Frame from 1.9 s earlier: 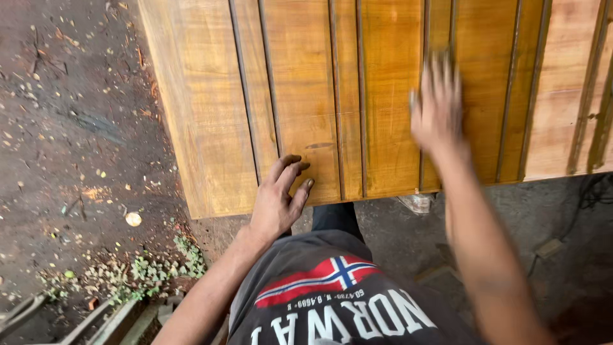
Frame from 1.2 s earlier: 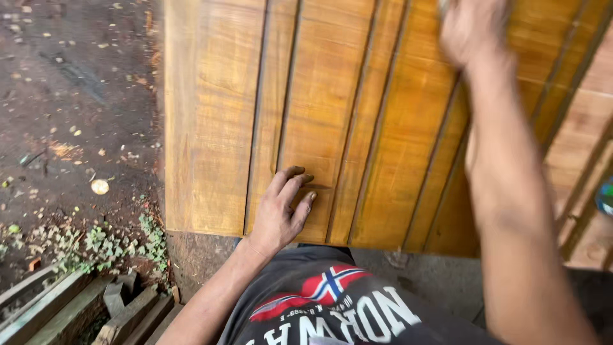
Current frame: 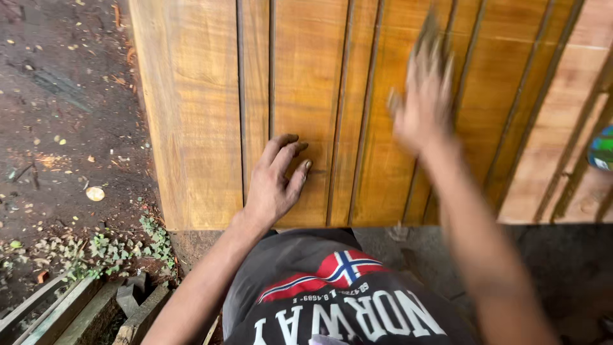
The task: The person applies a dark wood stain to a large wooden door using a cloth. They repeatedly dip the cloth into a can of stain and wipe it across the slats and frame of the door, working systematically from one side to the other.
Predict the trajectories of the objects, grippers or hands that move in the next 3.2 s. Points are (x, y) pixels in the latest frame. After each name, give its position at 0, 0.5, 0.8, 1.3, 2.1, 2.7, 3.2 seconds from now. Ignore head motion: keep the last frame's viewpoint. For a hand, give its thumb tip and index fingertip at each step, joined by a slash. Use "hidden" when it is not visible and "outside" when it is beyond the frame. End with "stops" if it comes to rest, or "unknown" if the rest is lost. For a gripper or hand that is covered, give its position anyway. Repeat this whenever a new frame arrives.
small stain-soaked cloth: (430, 29) (384, 142) (364, 191) hidden hidden (391, 157) (457, 213)
left hand: (305, 161)/(302, 143) (300, 182)/(296, 163) (294, 186)/(290, 167) (278, 176)/(272, 157) (301, 187)/(301, 168) (305, 194)/(308, 178) (300, 227)/(304, 211)
right hand: (394, 93)/(418, 55) (388, 56)/(404, 36) (336, 223)/(358, 191) outside (400, 58)/(430, 22) (360, 189)/(387, 164) (423, 226)/(448, 211)

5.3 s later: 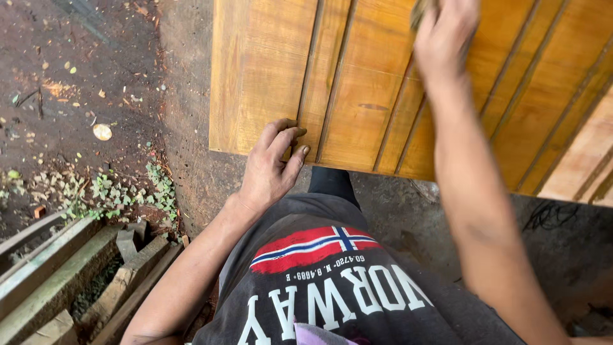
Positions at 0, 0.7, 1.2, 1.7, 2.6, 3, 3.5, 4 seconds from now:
small stain-soaked cloth: (420, 13) (407, 35) (374, 118) hidden hidden (319, 142) (333, 60) outside
left hand: (302, 149)/(299, 130) (292, 135)/(288, 116) (314, 114)/(311, 94) (305, 103)/(298, 85) (286, 111)/(276, 90) (262, 139)/(253, 121) (257, 145)/(248, 127) (259, 167)/(251, 149)
right hand: (416, 33)/(420, 24) (420, 38)/(411, 32) (387, 101)/(377, 96) outside outside (330, 143)/(324, 135) unknown

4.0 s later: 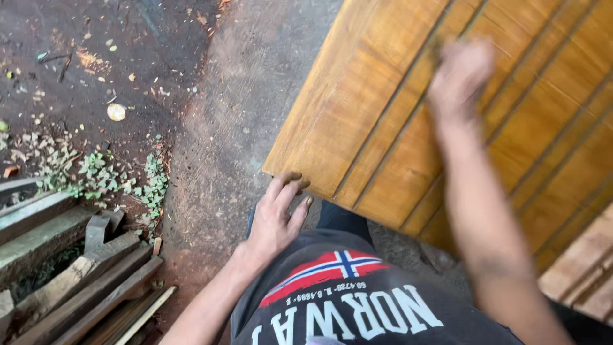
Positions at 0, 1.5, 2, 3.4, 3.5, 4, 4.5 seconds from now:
small stain-soaked cloth: (439, 50) hidden (532, 281) (578, 294) (569, 276) outside (580, 211)
left hand: (307, 200)/(306, 181) (440, 279)/(442, 265) (478, 271)/(480, 256) (516, 322)/(523, 311) (513, 322)/(518, 310) (524, 294)/(529, 282) (537, 263)/(541, 249)
right hand: (462, 48)/(456, 46) (592, 146)/(589, 137) (536, 289)/(538, 284) (578, 292)/(569, 285) (567, 283)/(560, 277) (599, 208)/outside (552, 229)/(573, 209)

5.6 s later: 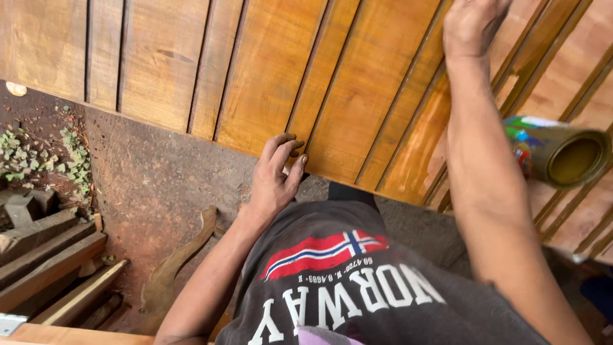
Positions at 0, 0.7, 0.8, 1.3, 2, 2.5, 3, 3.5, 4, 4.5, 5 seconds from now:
small stain-soaked cloth: hidden (438, 152) (458, 138) (445, 198) (425, 201) (415, 200) (396, 186) (161, 108) (180, 111) outside outside
left hand: (301, 160)/(297, 144) (317, 165)/(319, 150) (315, 169)/(317, 153) (318, 172)/(321, 158) (311, 199)/(313, 184) (323, 228)/(325, 212) (212, 211)/(206, 194) (14, 152)/(4, 133) outside outside outside
right hand: (453, 17)/(453, 4) (436, 165)/(435, 161) (442, 155)/(439, 153) (447, 205)/(451, 200) (431, 216)/(432, 211) (418, 209)/(421, 206) (394, 196)/(393, 189) (177, 136)/(171, 128) (180, 129)/(171, 116) outside outside

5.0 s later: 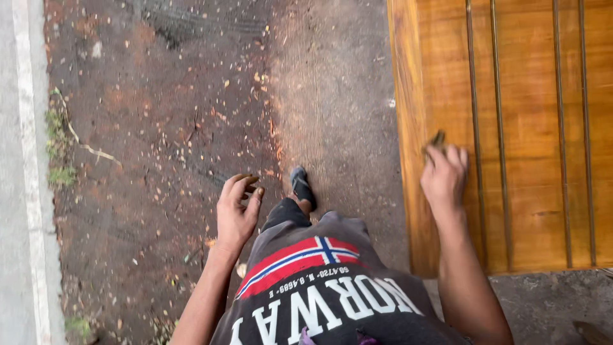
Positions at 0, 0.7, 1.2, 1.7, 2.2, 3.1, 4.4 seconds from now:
small stain-soaked cloth: (436, 142) outside outside outside outside outside outside
left hand: (259, 190)/(255, 178) (252, 6)/outside outside outside outside outside outside
right hand: (432, 157)/(428, 145) (402, 1)/outside outside outside outside outside outside

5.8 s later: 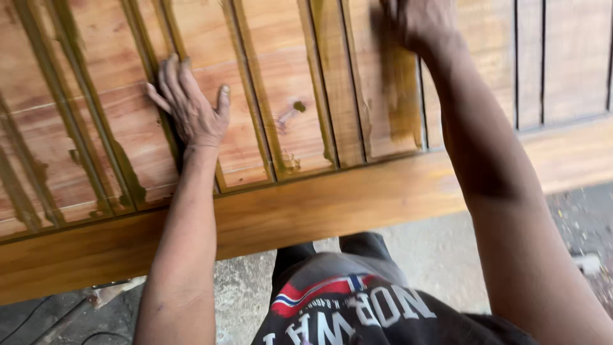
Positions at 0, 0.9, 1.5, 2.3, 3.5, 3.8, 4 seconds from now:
small stain-soaked cloth: hidden (391, 144) (449, 147) (368, 110) (421, 256) (420, 267) (397, 245)
right hand: (383, 27)/outside (383, 174)/(370, 160) (441, 152)/(439, 144) (366, 113)/(356, 107) (436, 260)/(440, 252) (435, 266)/(442, 259) (411, 243)/(416, 235)

